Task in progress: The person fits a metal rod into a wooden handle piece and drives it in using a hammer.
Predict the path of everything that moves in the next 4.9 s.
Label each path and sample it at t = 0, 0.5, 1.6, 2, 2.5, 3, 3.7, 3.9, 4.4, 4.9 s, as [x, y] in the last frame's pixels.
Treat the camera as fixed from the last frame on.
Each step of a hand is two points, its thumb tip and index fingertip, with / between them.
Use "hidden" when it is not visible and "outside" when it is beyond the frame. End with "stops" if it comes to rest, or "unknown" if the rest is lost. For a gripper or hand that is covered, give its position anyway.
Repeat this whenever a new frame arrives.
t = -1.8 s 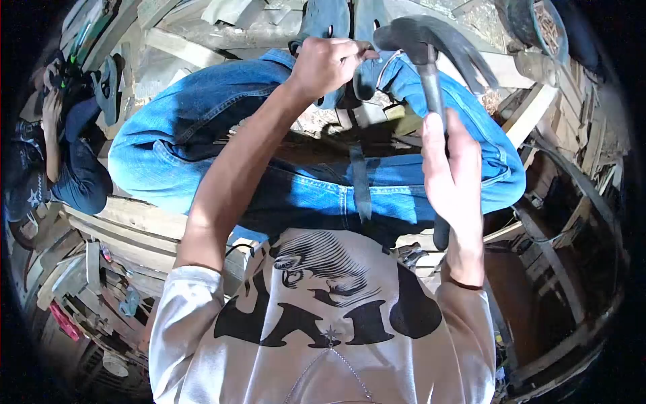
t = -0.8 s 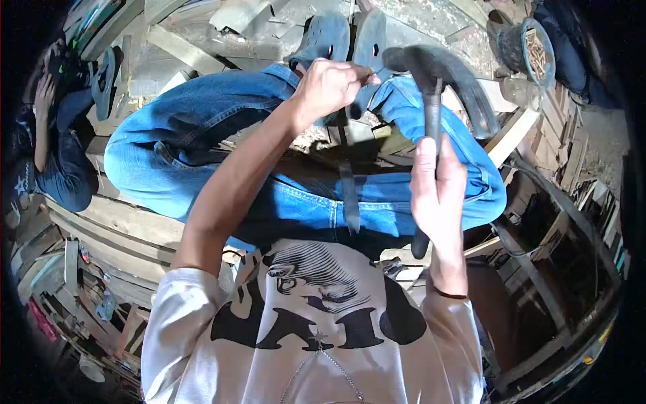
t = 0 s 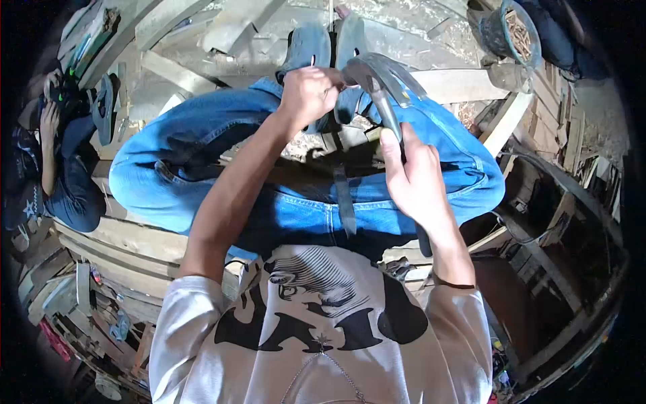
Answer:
claw hammer: [388, 115] [410, 101] [412, 108] [424, 122] [411, 120] [396, 111] [405, 113] [396, 113] [415, 117] [396, 112]
wooden handle with metal rod: [339, 87] [340, 84] [351, 82] [360, 88] [350, 82] [342, 84] [347, 84] [343, 86] [349, 85] [347, 84]
left hand: [334, 84]/[347, 82] [334, 85]/[340, 87] [364, 87]/[362, 76] [371, 92]/[366, 84] [343, 83]/[348, 83] [338, 84]/[346, 83] [334, 85]/[349, 79] [335, 85]/[349, 78] [337, 85]/[349, 81] [335, 81]/[347, 76]
right hand: [391, 133]/[397, 141] [400, 132]/[397, 133] [398, 132]/[400, 142] [415, 136]/[412, 145] [412, 137]/[406, 160] [401, 124]/[401, 145] [408, 131]/[404, 158] [399, 130]/[397, 152] [405, 134]/[403, 151] [399, 122]/[400, 138]

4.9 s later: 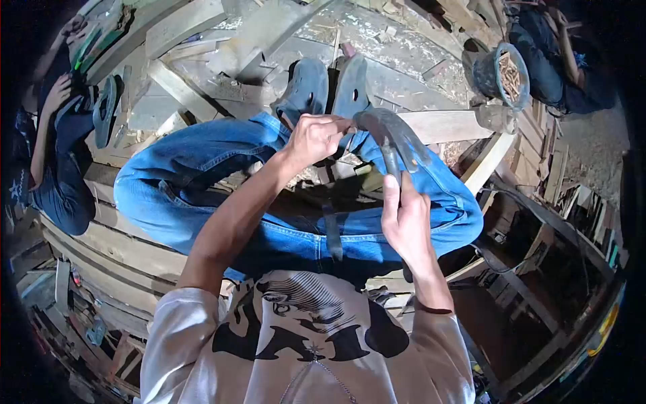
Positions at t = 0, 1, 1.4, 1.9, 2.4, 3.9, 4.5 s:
claw hammer: [392, 165] [395, 168] [414, 170] [385, 172] [432, 178] [405, 177] [388, 164]
left hand: [337, 125]/[349, 122] [336, 129]/[349, 123] [333, 130]/[347, 125] [331, 127]/[346, 124] [335, 131]/[345, 131] [337, 140]/[333, 115] [343, 132]/[343, 123]
right hand: [394, 175]/[393, 187] [390, 179]/[389, 191] [404, 186]/[398, 195] [384, 181]/[384, 181] [409, 193]/[408, 183] [402, 188]/[394, 208] [386, 181]/[382, 195]

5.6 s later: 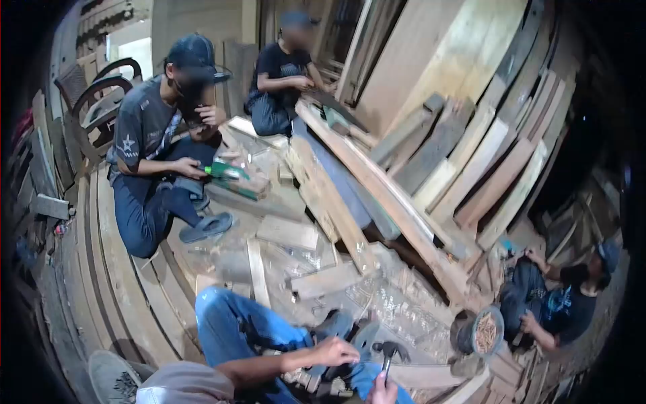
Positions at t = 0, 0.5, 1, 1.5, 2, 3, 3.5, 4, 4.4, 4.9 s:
claw hammer: [386, 368] [384, 372] [382, 377] [380, 383] [373, 379] [377, 382] [383, 382] [374, 372] [380, 373] [379, 376]

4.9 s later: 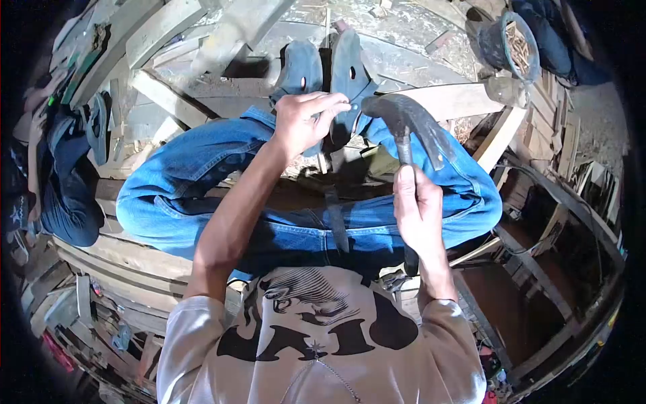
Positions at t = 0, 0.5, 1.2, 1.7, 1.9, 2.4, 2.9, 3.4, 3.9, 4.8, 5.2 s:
claw hammer: [404, 149] [391, 138] [432, 145] [384, 151] [412, 145] [410, 144] [376, 153] [433, 151] [384, 148] [374, 147] [516, 80]
wooden handle with metal rod: [345, 109] [338, 107] [336, 107] [331, 110] [337, 107] [336, 106] [330, 112] stops
left hand: [342, 105]/[345, 99] [331, 106]/[337, 103] [332, 107]/[337, 106] [332, 110]/[335, 101] [337, 109]/[335, 105] [332, 104]/[337, 99] [332, 106]/[332, 101] [333, 105]/[336, 103] [330, 106]/[335, 103] [329, 107]/[331, 104] [336, 122]/[331, 99]
right hand: [403, 169]/[398, 194] [393, 158]/[391, 184] [411, 158]/[404, 184] [380, 161]/[385, 178] [399, 168]/[397, 186] [396, 168]/[393, 165] [375, 169]/[378, 167] [406, 166]/[400, 189] [381, 162]/[384, 171] [376, 158]/[380, 164] [509, 96]/[507, 127]

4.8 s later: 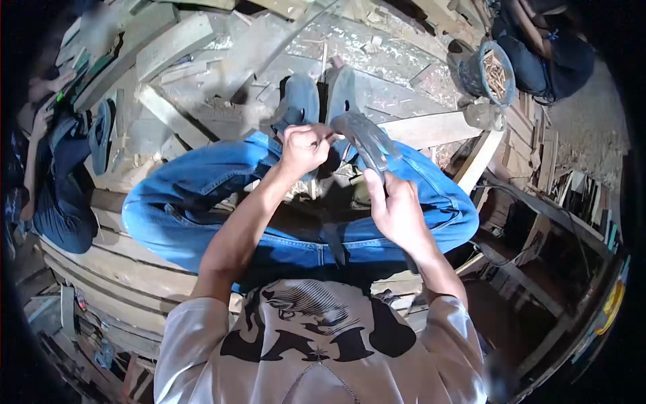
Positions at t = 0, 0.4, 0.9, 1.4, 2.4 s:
claw hammer: [371, 167] [483, 107] [416, 131] [435, 144] [435, 144]
wooden handle with metal rod: [329, 137] [329, 135] [336, 103] [448, 197] [497, 312]
left hand: [330, 134]/[332, 133] [333, 149]/[330, 128] [334, 98]/[345, 90] [439, 227]/[440, 187] [440, 341]/[491, 293]
right hand: [373, 175]/[375, 181] [478, 120]/[478, 146] [402, 144]/[411, 150] [500, 127]/[488, 106] [601, 246]/[596, 211]

